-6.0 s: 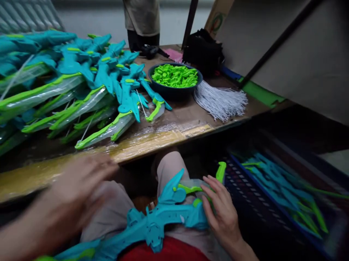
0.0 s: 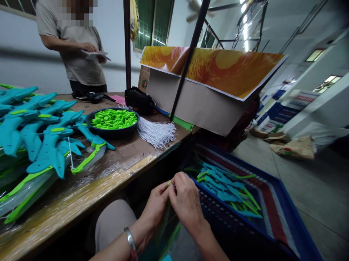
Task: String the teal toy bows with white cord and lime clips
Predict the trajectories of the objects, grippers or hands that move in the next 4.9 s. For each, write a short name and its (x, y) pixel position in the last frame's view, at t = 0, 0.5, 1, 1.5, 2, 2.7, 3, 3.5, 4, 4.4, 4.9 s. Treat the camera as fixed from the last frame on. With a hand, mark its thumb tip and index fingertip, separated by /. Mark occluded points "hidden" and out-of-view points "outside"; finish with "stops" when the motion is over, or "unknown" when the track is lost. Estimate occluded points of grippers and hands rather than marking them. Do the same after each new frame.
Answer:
teal and lime toy bow: (162, 243) (144, 258) outside hidden hidden hidden hidden hidden hidden hidden hidden
white cord: (173, 187) (162, 183) outside hidden hidden hidden hidden hidden hidden hidden hidden
left hand: (177, 186)/(178, 180) (153, 179)/(152, 185) unknown

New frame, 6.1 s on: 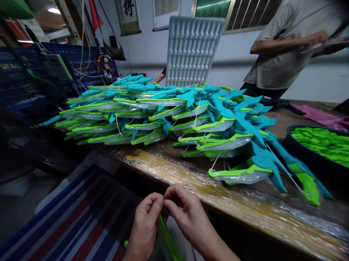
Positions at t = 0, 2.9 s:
teal and lime toy bow: (169, 245) outside
left hand: (162, 197)/(164, 208) outside
right hand: (165, 200)/(166, 203) outside

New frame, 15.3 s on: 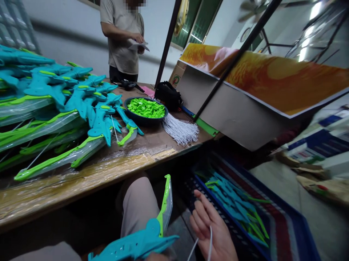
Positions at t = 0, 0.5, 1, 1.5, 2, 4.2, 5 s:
teal and lime toy bow: hidden (143, 230) (159, 215) (168, 220) (169, 223) outside hidden
white cord: (210, 238) (196, 233) (187, 225) (183, 236) (184, 239) outside hidden
right hand: (201, 195)/(193, 193) (193, 190)/(187, 187) (182, 183)/(179, 190) (186, 185)/(182, 191) (190, 188)/(185, 194) outside unknown

